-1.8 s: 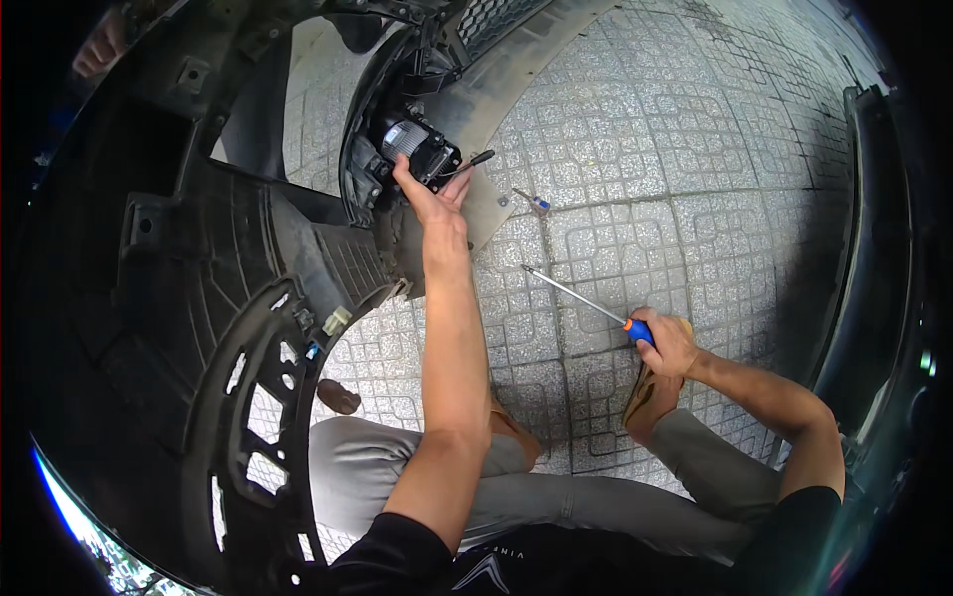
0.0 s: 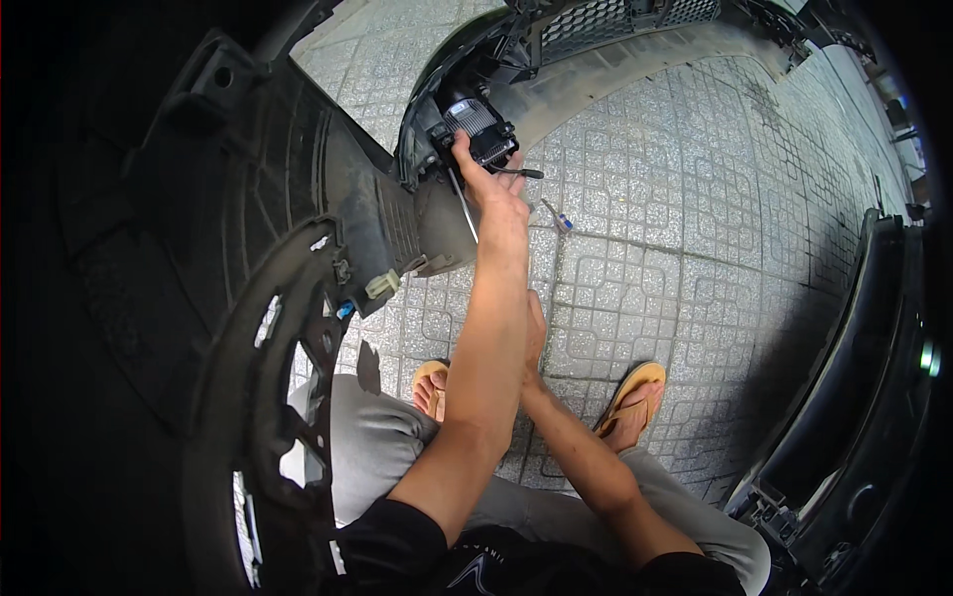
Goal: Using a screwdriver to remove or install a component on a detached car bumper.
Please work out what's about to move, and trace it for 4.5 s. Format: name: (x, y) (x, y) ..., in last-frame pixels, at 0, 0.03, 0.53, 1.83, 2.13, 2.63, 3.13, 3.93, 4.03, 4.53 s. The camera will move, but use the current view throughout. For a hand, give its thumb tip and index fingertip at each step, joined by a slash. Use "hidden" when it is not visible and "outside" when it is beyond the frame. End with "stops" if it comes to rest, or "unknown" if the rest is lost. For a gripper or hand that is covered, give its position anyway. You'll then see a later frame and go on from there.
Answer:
right hand: (489, 311)/(496, 304) (489, 311)/(496, 304) (500, 307)/(505, 305) (520, 292)/(514, 279) (508, 298)/(509, 279) (515, 292)/(504, 283) (508, 297)/(508, 287) (520, 290)/(507, 290) (522, 294)/(513, 297) (516, 291)/(508, 283)

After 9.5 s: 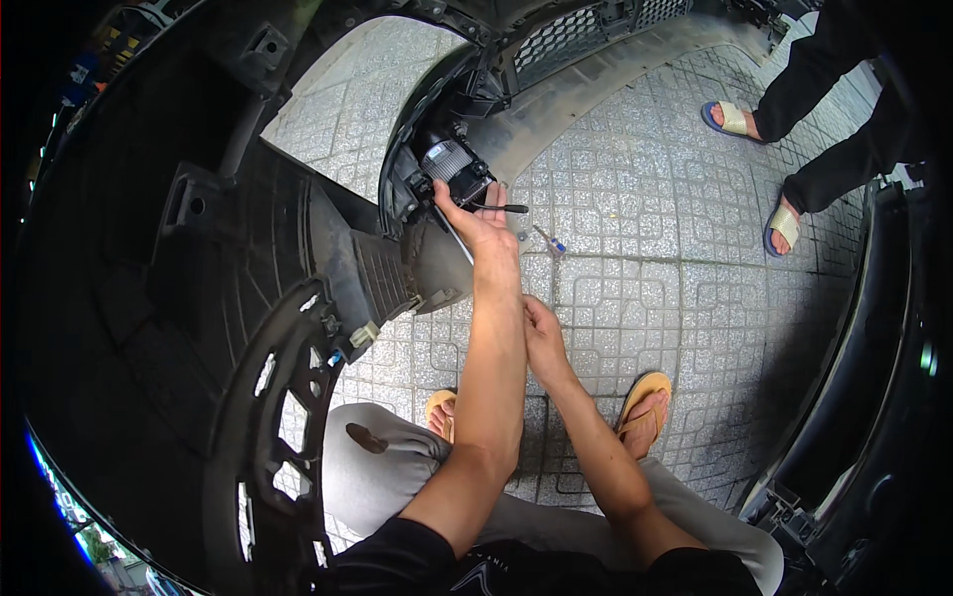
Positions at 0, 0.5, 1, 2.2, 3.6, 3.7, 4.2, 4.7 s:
long screwdriver with blue and orange handle: (468, 256) (469, 256) (470, 255) (469, 258) (470, 278) (558, 312) (530, 210) (517, 204)
right hand: (514, 308)/(504, 298) (523, 302)/(509, 302) (521, 303)/(506, 305) (521, 304)/(507, 312) (543, 314)/(535, 326) (589, 323)/(584, 331) (556, 253)/(558, 222) (540, 244)/(541, 221)

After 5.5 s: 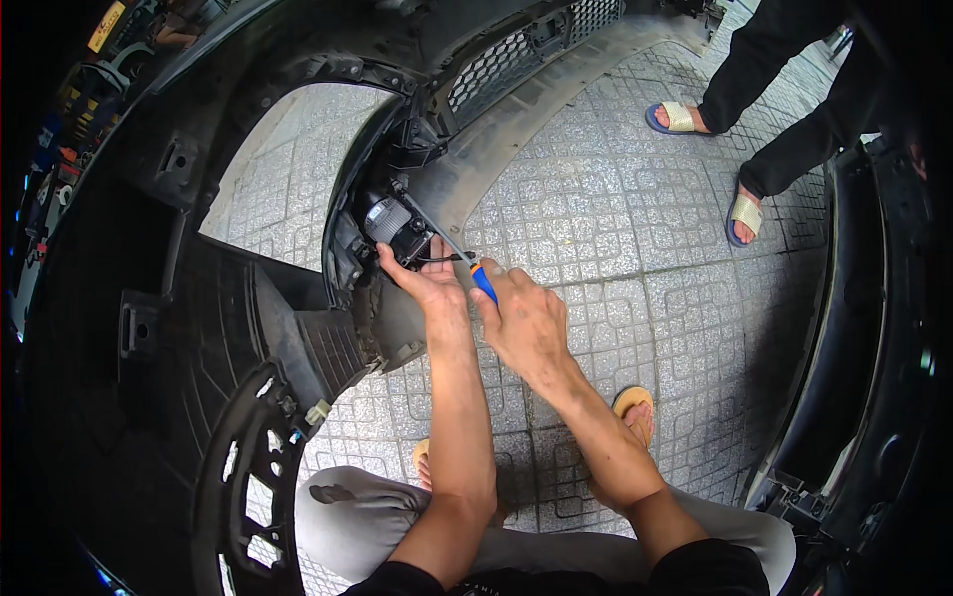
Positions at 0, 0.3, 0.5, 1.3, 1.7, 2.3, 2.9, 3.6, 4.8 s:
right hand: (484, 293)/(491, 259) (493, 273)/(484, 274) (497, 282)/(502, 255) (499, 288)/(503, 262) (501, 277)/(493, 276) (503, 268)/(492, 273) (498, 272)/(495, 266) (497, 270)/(494, 261) (480, 275)/(479, 247)

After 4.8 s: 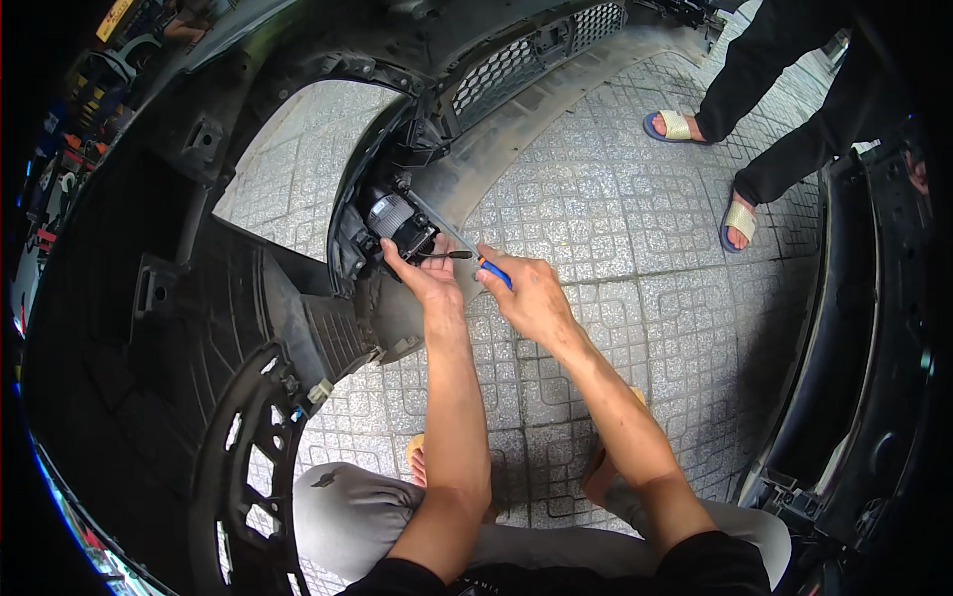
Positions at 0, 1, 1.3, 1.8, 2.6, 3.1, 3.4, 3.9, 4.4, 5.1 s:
long screwdriver with blue and orange handle: (463, 243) (468, 257) (464, 259) (472, 258) (469, 260) (467, 256) (468, 263) (469, 257) (511, 248) (496, 316)
left hand: (381, 243)/(414, 231) (367, 245)/(406, 222) (367, 247)/(409, 223) (369, 245)/(412, 224) (376, 236)/(403, 225) (382, 237)/(410, 223) (380, 239)/(412, 226) (378, 232)/(407, 217) (360, 230)/(404, 225) (386, 231)/(419, 226)
right hand: (481, 269)/(480, 243) (490, 294)/(482, 266) (487, 298)/(480, 268) (491, 287)/(485, 261) (488, 268)/(470, 267) (479, 282)/(477, 257) (478, 284)/(470, 266) (476, 274)/(467, 258) (533, 283)/(527, 262) (544, 356)/(521, 323)

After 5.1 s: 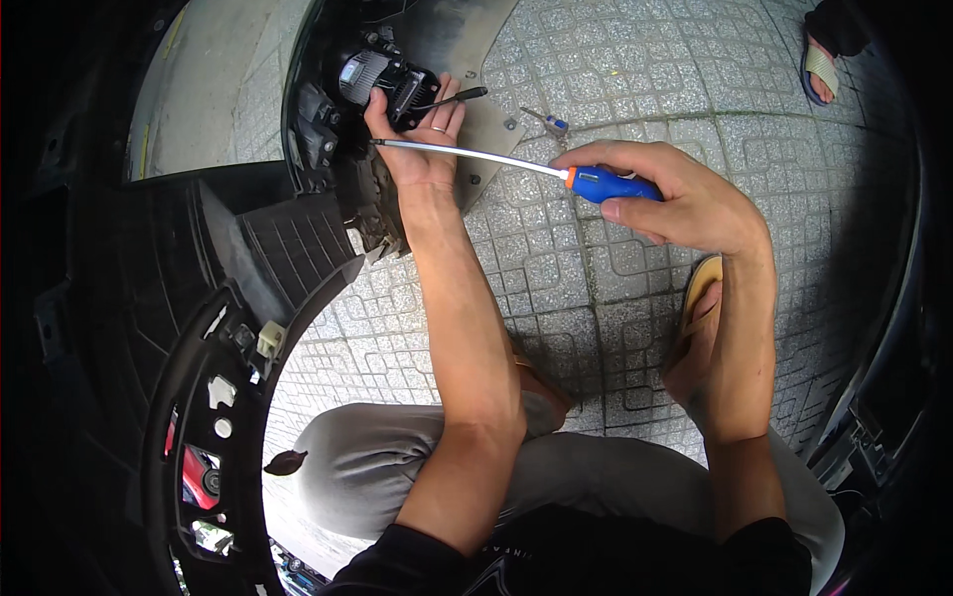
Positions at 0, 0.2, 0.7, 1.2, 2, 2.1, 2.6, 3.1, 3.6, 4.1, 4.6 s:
long screwdriver with blue and orange handle: (529, 165) (496, 167) (440, 192) (445, 183) (428, 186) (428, 184) (440, 185) (445, 185) (441, 189) stops
left hand: (369, 95)/(421, 80) (375, 94)/(436, 82) (368, 128)/(412, 84) (352, 144)/(396, 86) (361, 126)/(405, 75) (362, 127)/(399, 80) stops
right hand: (608, 218)/(568, 171) (560, 223)/(534, 183) (485, 237)/(471, 208) (491, 236)/(469, 190) (481, 243)/(463, 192) (476, 243)/(463, 197) (477, 205)/(466, 211) (471, 210)/(471, 205) (472, 229)/(476, 201) (470, 237)/(484, 203) (462, 246)/(461, 204)

